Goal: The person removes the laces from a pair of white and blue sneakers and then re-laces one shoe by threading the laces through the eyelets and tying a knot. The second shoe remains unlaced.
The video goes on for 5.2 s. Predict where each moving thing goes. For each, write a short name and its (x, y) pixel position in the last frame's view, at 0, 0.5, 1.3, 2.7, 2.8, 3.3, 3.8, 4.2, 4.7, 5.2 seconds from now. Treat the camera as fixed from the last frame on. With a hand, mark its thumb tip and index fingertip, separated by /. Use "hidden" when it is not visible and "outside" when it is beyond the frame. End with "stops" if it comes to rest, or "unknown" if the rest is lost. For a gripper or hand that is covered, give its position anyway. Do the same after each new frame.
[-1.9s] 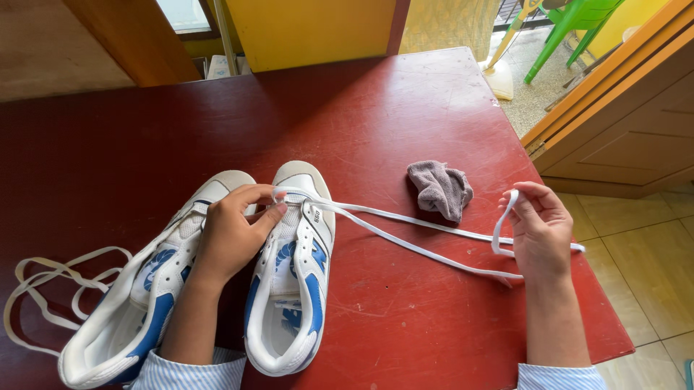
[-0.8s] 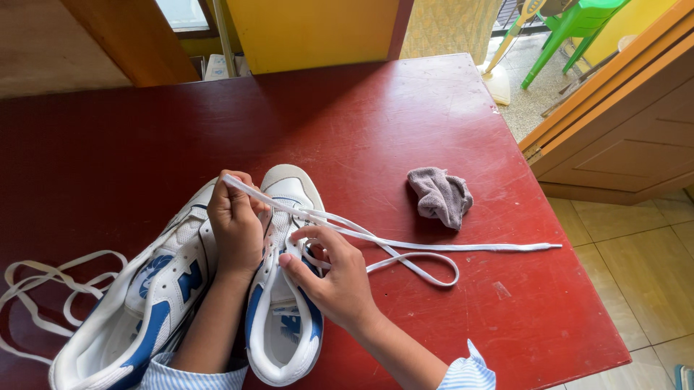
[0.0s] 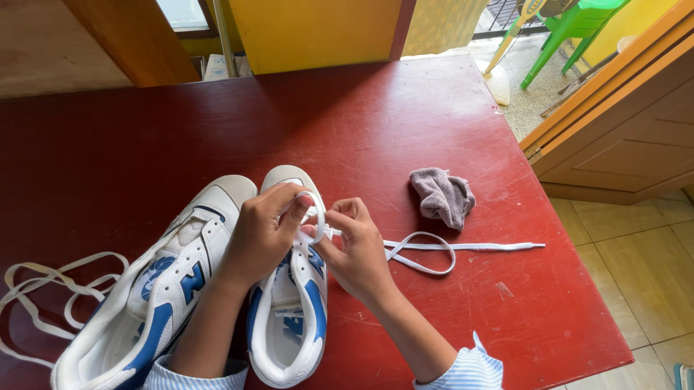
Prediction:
white shoelace: (385, 244) (361, 225) (432, 254) (478, 249) (479, 250) (482, 253) (483, 249) (413, 240) (322, 206) (304, 172)
left hand: (310, 198)/(311, 203) (335, 223)/(321, 199) (324, 214)/(324, 213) (329, 210)/(323, 207) (328, 209)/(323, 207) (325, 208)/(320, 208) (328, 209)/(321, 208) (389, 248)/(380, 191) (270, 190)/(280, 191) (261, 184)/(237, 141)
right hand: (310, 232)/(314, 215) (366, 212)/(358, 216) (329, 239)/(336, 230) outside/(688, 288) outside outside outside (481, 211)/(477, 184) (336, 160)/(339, 146) (300, 187)/(295, 186)

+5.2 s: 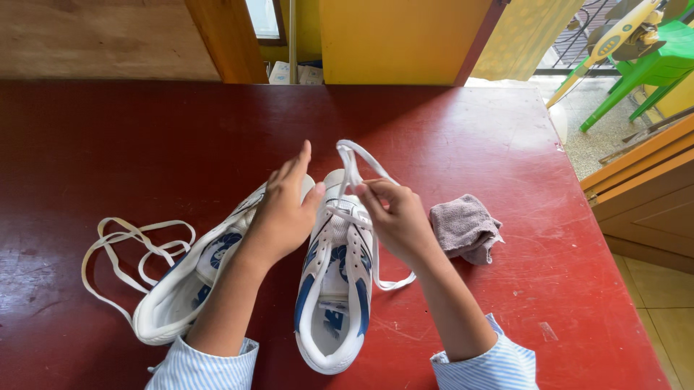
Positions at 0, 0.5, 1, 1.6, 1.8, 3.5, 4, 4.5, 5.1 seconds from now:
white shoelace: (358, 179) (364, 216) (308, 191) (322, 203) (365, 188) (437, 237) (430, 230) (428, 230) (424, 232)
left hand: (326, 182)/(311, 142) (336, 209)/(339, 212) (182, 133)/(153, 89) (222, 166)/(174, 157) (346, 196)/(352, 183) (348, 209)/(353, 189) (338, 234)/(330, 206) (312, 228)/(321, 209) (319, 235)/(328, 214)
right hand: (358, 190)/(352, 189) (372, 223)/(378, 209) (427, 185)/(424, 168) (381, 203)/(382, 198) (377, 208)/(380, 208) (674, 183)/(680, 169) (346, 217)/(341, 209) stops

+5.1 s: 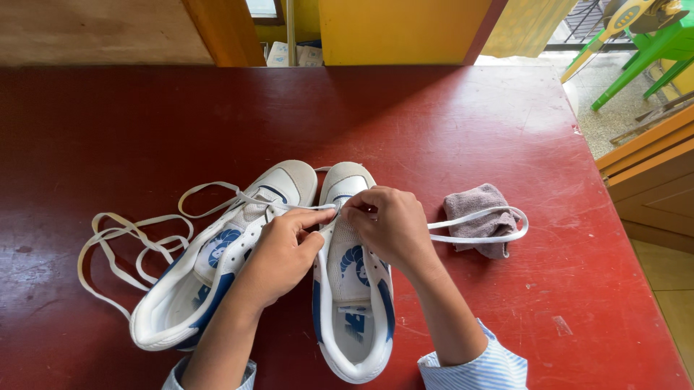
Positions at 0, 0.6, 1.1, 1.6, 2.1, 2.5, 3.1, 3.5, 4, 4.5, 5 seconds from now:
white shoelace: (436, 226) (431, 224) (425, 224) (423, 226) (424, 227) (425, 226) (320, 204) (329, 201) (307, 204) (281, 197) (258, 203)
left hand: (323, 231)/(332, 209) (325, 213)/(329, 205) (320, 217)/(321, 206) (324, 217)/(324, 207) (328, 201)/(324, 206) (329, 205)/(325, 206) (300, 198)/(300, 200) (324, 205)/(319, 187) (281, 194)/(284, 188) (213, 192)/(228, 195) (330, 217)/(331, 209)

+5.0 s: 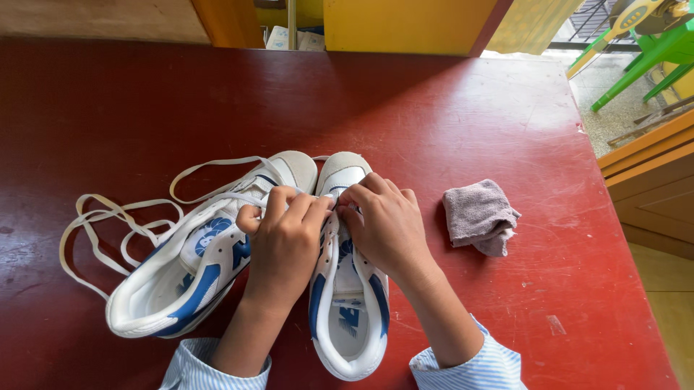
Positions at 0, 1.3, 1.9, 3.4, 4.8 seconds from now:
white shoelace: (249, 197) (261, 197) (309, 209) (375, 184) (326, 197)
left hand: (324, 214)/(326, 206) (318, 214)/(326, 194) (299, 209)/(287, 215) (305, 204)/(312, 213) (332, 167)/(348, 186)
right hand: (343, 210)/(345, 204) (344, 211)/(345, 199) (341, 213)/(348, 196) (484, 143)/(479, 152) (333, 229)/(326, 219)

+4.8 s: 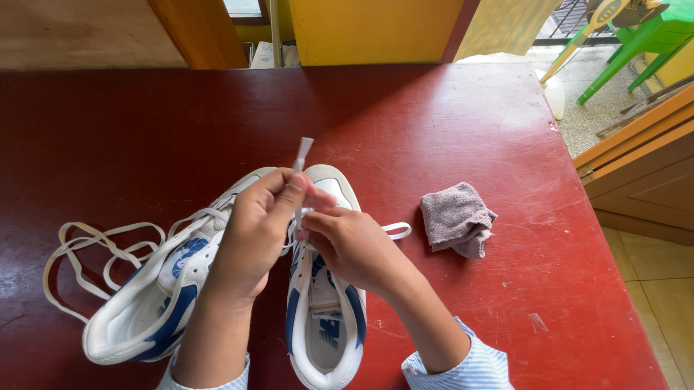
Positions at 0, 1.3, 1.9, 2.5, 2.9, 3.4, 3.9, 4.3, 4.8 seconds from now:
white and blue sneaker: (326, 277) (332, 272) (340, 270) (332, 275) stops
white shoelace: (298, 206) (214, 217) (226, 215) (219, 216) (221, 213) (220, 213) (236, 212) (347, 210) (365, 209)
left hand: (297, 177)/(318, 194) (327, 218)/(325, 214) (328, 222)/(329, 233) (333, 217)/(333, 217) (337, 218)/(335, 218) (339, 218)/(334, 217) (340, 219)/(336, 217) (337, 216)/(334, 216) (335, 215)/(332, 216)
right hand: (309, 237)/(302, 228) (349, 224)/(351, 218) (352, 222)/(353, 214) (356, 226)/(352, 216) (358, 224)/(352, 215) (349, 212)/(351, 210) (378, 193)/(371, 196) (364, 208)/(362, 197) (407, 193)/(413, 170)

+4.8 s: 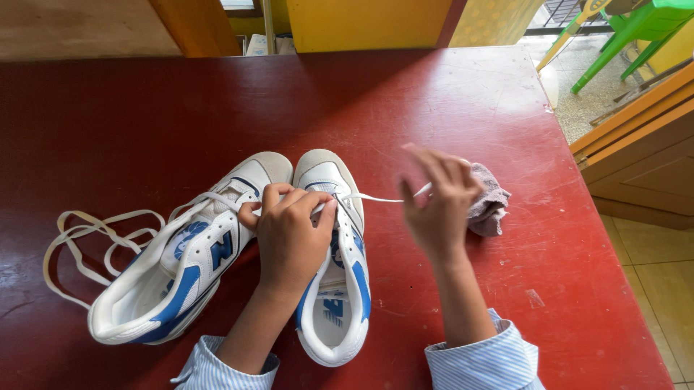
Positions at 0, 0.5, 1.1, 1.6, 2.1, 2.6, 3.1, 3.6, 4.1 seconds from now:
white shoelace: (363, 197) (347, 195) (356, 197) (353, 198) (382, 187) (398, 209) (403, 208) (386, 184) (383, 184)
left hand: (334, 202)/(331, 204) (286, 191)/(277, 185) (331, 228)/(317, 174) (315, 224)/(298, 187) (313, 221)/(309, 200) (318, 210)/(316, 220) (311, 204)/(309, 204) (311, 212)/(307, 206) (297, 212)/(306, 194)
right hand: (404, 181)/(410, 158) (434, 168)/(435, 171) (386, 186)/(390, 193) (365, 201)/(367, 184) (429, 168)/(428, 162) (458, 182)/(468, 175) (466, 169)/(468, 165) (322, 210)/(309, 200) (329, 206)/(326, 205)

